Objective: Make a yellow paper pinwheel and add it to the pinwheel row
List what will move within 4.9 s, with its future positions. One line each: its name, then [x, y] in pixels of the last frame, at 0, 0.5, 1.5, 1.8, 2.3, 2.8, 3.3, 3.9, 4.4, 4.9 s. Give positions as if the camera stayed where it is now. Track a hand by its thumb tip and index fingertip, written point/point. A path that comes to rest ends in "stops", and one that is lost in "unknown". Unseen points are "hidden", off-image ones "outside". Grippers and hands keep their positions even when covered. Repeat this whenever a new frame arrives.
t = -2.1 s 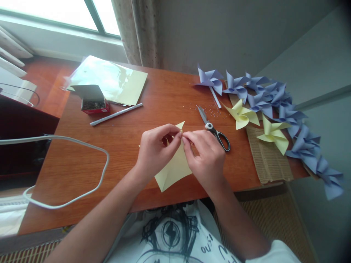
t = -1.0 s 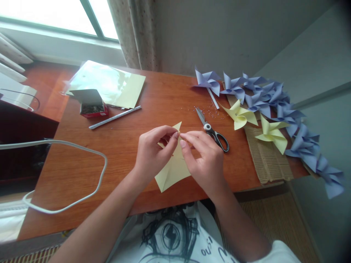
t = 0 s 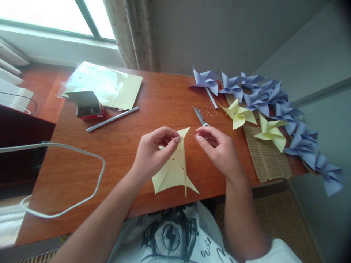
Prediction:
black and white scissors: [205, 124] [207, 131] [198, 144] [199, 144] [200, 145] [199, 143] [213, 118] [219, 135] [220, 137] [222, 137]
right hand: [198, 138]/[196, 133] [212, 143]/[213, 131] [199, 159]/[200, 135] [201, 159]/[201, 136] [202, 159]/[202, 137] [199, 157]/[201, 138] [214, 123]/[206, 126] [222, 148]/[225, 136] [224, 148]/[225, 139] [220, 148]/[220, 140]

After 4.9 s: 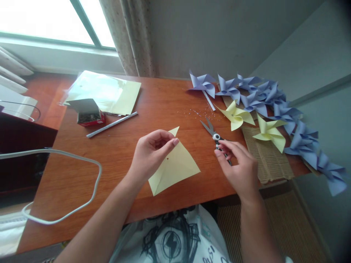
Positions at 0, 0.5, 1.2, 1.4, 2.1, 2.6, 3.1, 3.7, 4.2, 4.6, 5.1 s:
yellow paper square with diagonal cuts: [170, 163] [174, 169] [171, 174] [167, 172] [175, 162] [176, 155] [173, 164] [171, 161] [169, 166] stops
left hand: [182, 141]/[174, 144] [183, 148]/[181, 143] [183, 146]/[178, 149] [184, 147]/[179, 151] [167, 132]/[160, 122] [170, 135]/[166, 136] [175, 145]/[167, 150] [173, 139]/[172, 137] [177, 143]/[176, 144] [178, 142]/[177, 144] [178, 139]/[176, 143]
right hand: [217, 150]/[217, 142] [189, 149]/[187, 151] [188, 155]/[186, 157] [186, 157]/[184, 158] [202, 146]/[203, 144] [207, 143]/[206, 142] [184, 142]/[182, 137] [179, 138]/[179, 139] [178, 136]/[176, 136] [178, 142]/[173, 143] [179, 143]/[172, 144]

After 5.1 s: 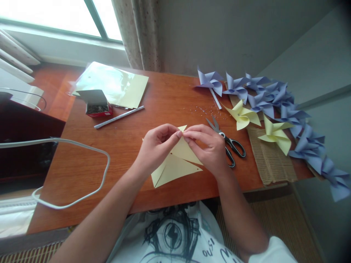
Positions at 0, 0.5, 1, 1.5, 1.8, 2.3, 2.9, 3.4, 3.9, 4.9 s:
left hand: [187, 133]/[183, 138] [186, 135]/[183, 139] [185, 135]/[183, 140] [185, 138]/[182, 139] [185, 138]/[182, 140] [183, 138]/[182, 142] [183, 139]/[183, 141] [181, 138]/[181, 141] [180, 138]/[182, 140] [179, 135]/[178, 137]

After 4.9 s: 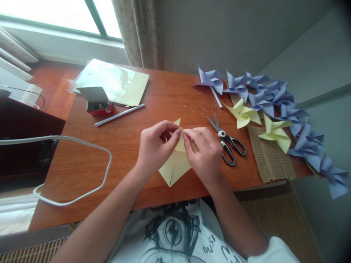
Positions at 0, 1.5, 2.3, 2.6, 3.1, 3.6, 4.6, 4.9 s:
black and white scissors: [223, 136] [223, 136] [223, 136] [223, 136] [224, 136] [228, 129] [200, 141] [200, 141]
left hand: [181, 132]/[179, 134] [183, 131]/[183, 134] [191, 137]/[187, 137] [190, 137]/[187, 138] [187, 132]/[184, 136] [188, 131]/[184, 135] [190, 135]/[189, 136] [190, 135]/[189, 136]
right hand: [187, 137]/[182, 133] [189, 137]/[182, 131] [190, 132]/[190, 135] [190, 133]/[189, 135] [230, 148]/[232, 136] [228, 144]/[233, 131] [197, 158]/[202, 132] [199, 159]/[203, 132]

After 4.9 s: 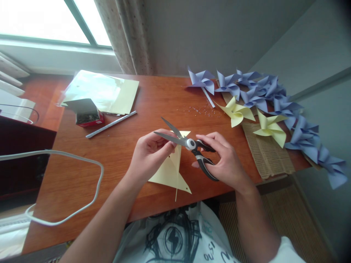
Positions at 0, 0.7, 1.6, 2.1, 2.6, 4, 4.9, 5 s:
yellow paper square with diagonal cuts: [171, 165] [170, 166] [168, 166] [167, 166] [168, 162] [171, 163] [172, 154] [174, 153]
black and white scissors: [192, 146] [193, 148] [210, 124] [219, 133] [224, 134] stops
left hand: [180, 142]/[179, 142] [181, 142]/[180, 144] [180, 139]/[177, 138] [180, 141]/[174, 143] [181, 141]/[174, 144] [181, 143]/[177, 142] [158, 127]/[149, 115] [161, 128]/[152, 117]
right hand: [193, 163]/[195, 136] [194, 164]/[194, 140] [218, 126]/[196, 134] [220, 147]/[224, 134] [227, 146]/[230, 135] [182, 146]/[181, 148] [196, 143]/[195, 143] [199, 142]/[198, 142]

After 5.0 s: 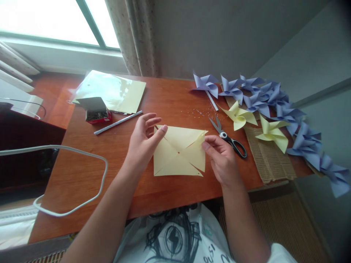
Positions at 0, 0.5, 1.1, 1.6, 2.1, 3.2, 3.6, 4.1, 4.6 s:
yellow paper square with diagonal cuts: [178, 152] [181, 149] [180, 149] [176, 162] [176, 160] [171, 164] stops
left hand: [167, 127]/[159, 117] [169, 129]/[164, 125] [171, 129]/[164, 123] [179, 140]/[178, 127] [178, 136]/[177, 133] [183, 138]/[182, 140] [184, 142]/[183, 142] stops
right hand: [203, 143]/[202, 143] [206, 142]/[206, 141] [209, 140]/[208, 139] [182, 141]/[179, 137] [185, 140]/[184, 139] [187, 139]/[181, 140] [186, 140]/[181, 142] [186, 141]/[179, 142] [183, 138]/[181, 137]

